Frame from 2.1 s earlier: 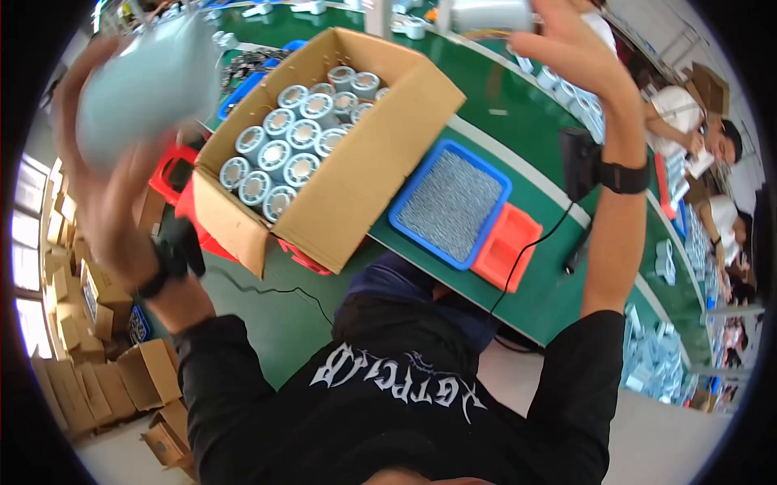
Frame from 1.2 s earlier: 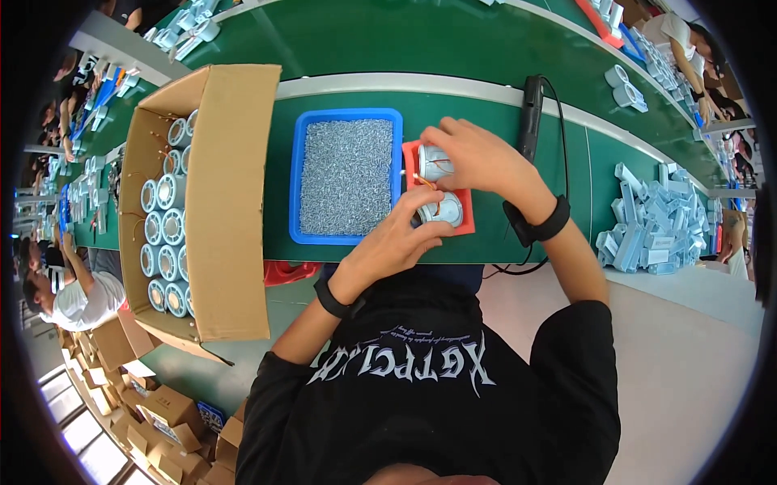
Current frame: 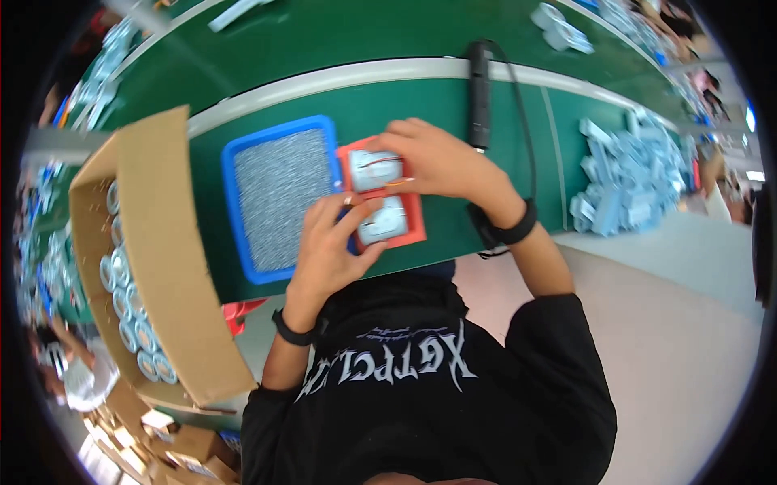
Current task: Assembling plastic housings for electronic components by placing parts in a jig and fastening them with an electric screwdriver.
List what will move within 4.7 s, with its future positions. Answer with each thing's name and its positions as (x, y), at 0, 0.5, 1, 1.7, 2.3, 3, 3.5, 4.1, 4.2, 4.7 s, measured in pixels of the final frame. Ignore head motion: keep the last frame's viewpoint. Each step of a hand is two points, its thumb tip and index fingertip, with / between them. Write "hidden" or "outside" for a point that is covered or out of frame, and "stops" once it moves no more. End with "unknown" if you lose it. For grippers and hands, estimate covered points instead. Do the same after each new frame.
light blue plastic handle shell: hidden hidden hidden hidden (594, 142) (460, 198) (406, 261) (388, 239) (390, 236) (376, 232)
left hand: (382, 247)/(379, 207) (379, 243)/(375, 206) (385, 237)/(383, 203) (395, 239)/(393, 203) (385, 238)/(386, 210) (386, 227)/(397, 217) (395, 232)/(401, 220) (383, 243)/(377, 202) (383, 243)/(377, 202) (382, 234)/(378, 204)
right hand: (395, 185)/(375, 147) (402, 176)/(392, 123) (616, 135)/(650, 138) (605, 155)/(610, 160) (567, 145)/(584, 138) (470, 221)/(470, 168) (417, 267)/(419, 214) (399, 236)/(388, 207) (400, 235)/(389, 208) (411, 226)/(388, 207)

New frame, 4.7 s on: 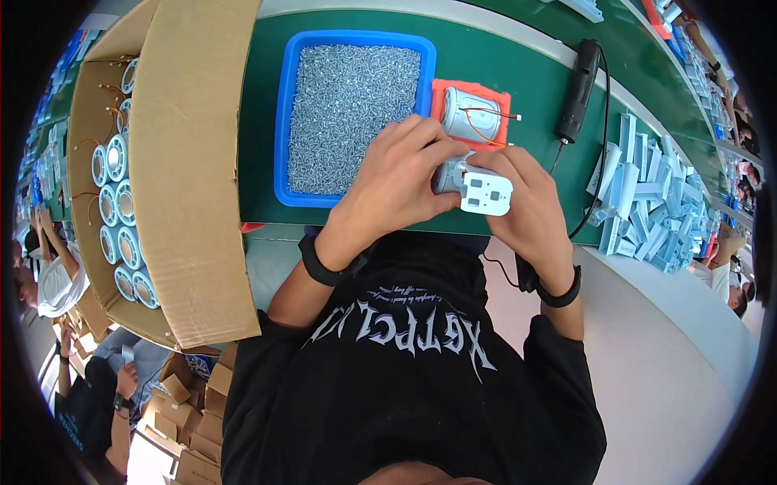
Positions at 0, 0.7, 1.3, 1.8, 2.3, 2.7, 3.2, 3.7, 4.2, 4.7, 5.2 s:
light blue cylindrical motor housing: (453, 177) (468, 171) stops
light blue cylindrical motor housing: (471, 116) (471, 116) (471, 116) (471, 116) (471, 116) (471, 116) (461, 121) (465, 120) (464, 114) (456, 122) (467, 118)
light blue plastic handle shell: (480, 189) (504, 195) stops
light blue plastic handle shell: hidden hidden (636, 187) (628, 144) (603, 152) (581, 146) (551, 128) (510, 109) (495, 93) (478, 107) (508, 111)
left hand: (448, 189)/(460, 155) (424, 172)/(440, 130) (459, 118)/(468, 108) (469, 110)/(484, 101) (475, 118)/(493, 107) (474, 121)/(484, 115) (466, 136)/(476, 102) (465, 143)/(468, 93) (473, 142)/(461, 88) (473, 137)/(470, 97) (463, 142)/(470, 95)
right hand: (486, 191)/(477, 163) (594, 174)/(607, 160) (615, 204)/(625, 211) (594, 146)/(577, 106) (521, 167)/(543, 107) (510, 159)/(530, 111) (494, 146)/(510, 101) (485, 132)/(490, 101) (485, 127)/(490, 94) (478, 133)/(490, 107) (489, 132)/(494, 102)

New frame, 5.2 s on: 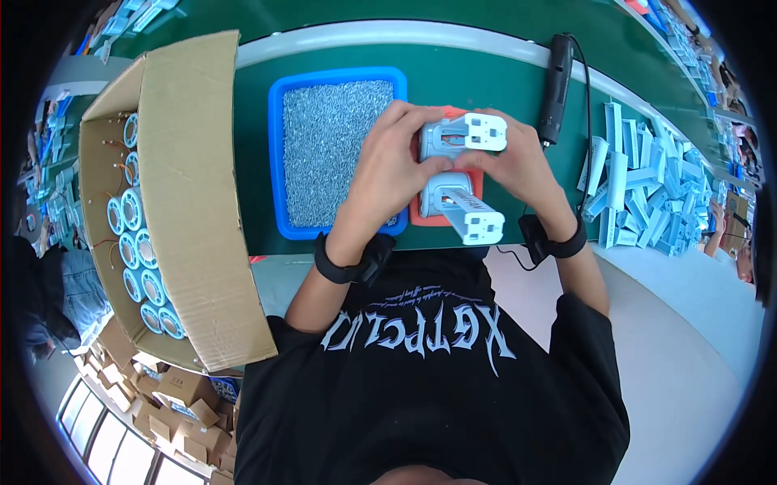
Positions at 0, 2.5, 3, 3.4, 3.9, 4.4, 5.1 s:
black electric screwdriver: (555, 90) (674, 301) (661, 277) (644, 287) (595, 297) (589, 289) (636, 287)
left hand: (443, 163)/(442, 118) (448, 201)/(453, 194) (455, 210)/(464, 203) (451, 215)/(453, 211) (375, 199)/(376, 193) (425, 197)/(420, 193) (443, 199)/(447, 193)

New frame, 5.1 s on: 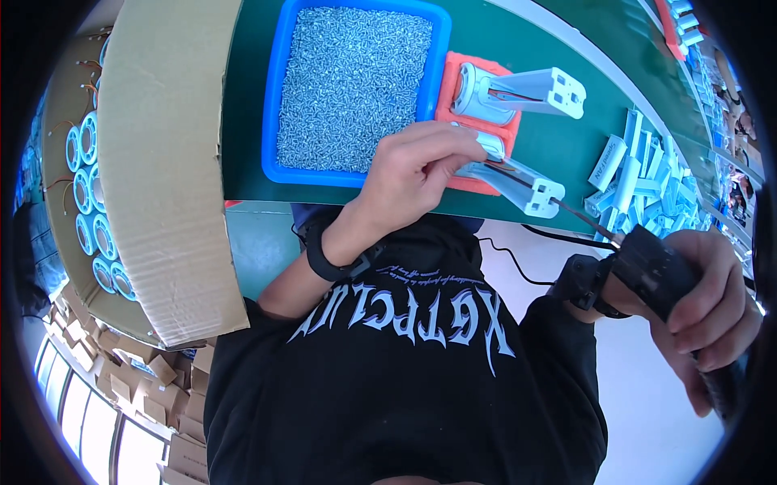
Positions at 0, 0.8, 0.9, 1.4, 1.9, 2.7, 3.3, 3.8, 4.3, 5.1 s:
black electric screwdriver: (680, 297) (681, 295) (675, 293) (664, 295) (664, 279) (671, 257) (690, 269) (694, 279) (671, 295) (657, 314)
left hand: (469, 160)/(477, 155) (464, 163)/(470, 152) (428, 146)/(434, 133) (395, 134)/(394, 129) (451, 143)/(450, 142) (465, 157)/(461, 148) (468, 154)/(468, 146) (470, 179)/(476, 173) (394, 146)/(399, 136) (463, 145)/(465, 139)
right hand: (685, 392)/(699, 356) (692, 403)/(703, 359) (675, 408)/(691, 367) (647, 368)/(685, 359) (634, 347)/(681, 335) unknown

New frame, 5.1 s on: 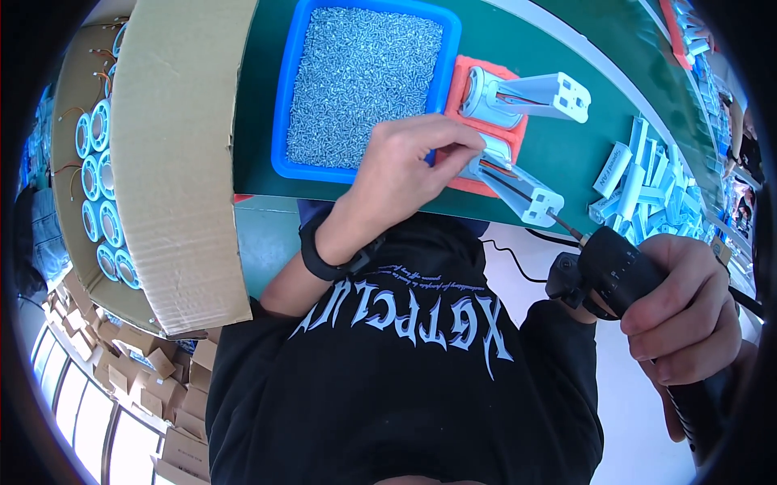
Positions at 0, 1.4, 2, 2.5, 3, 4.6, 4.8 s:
black electric screwdriver: (658, 315) (751, 283) (742, 225) (735, 228) (715, 225) (729, 198) (729, 208)
left hand: (469, 146)/(471, 141) (516, 101)/(526, 87) (519, 102)/(527, 92) (500, 91)/(516, 88) (409, 131)/(407, 129) (493, 110)/(503, 96) (490, 112)/(504, 99)

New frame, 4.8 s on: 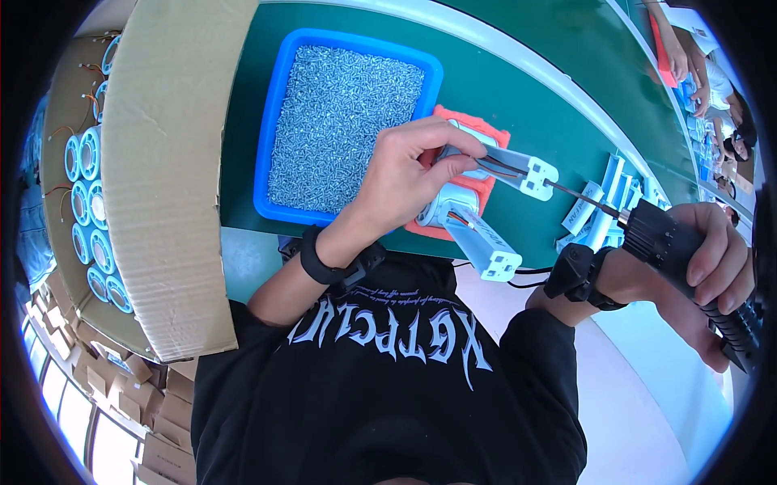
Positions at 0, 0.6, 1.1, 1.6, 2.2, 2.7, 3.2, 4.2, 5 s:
black electric screwdriver: (692, 264) (679, 275) (664, 274) (664, 272) (664, 249) (679, 278) (700, 320) (704, 306) (682, 317)
left hand: (463, 163)/(477, 151) (454, 162)/(466, 153) (387, 163)/(388, 160) (391, 152)/(389, 145) (459, 154)/(468, 138) (458, 149)/(465, 138) (454, 160)/(462, 155) (464, 164)/(476, 156) (456, 175)/(476, 139)
right hand: (719, 375)/(721, 310) (692, 405)/(708, 328) (659, 413)/(688, 328) (650, 418)/(680, 329) (663, 392)/(683, 295) (676, 414)/(711, 342) unknown

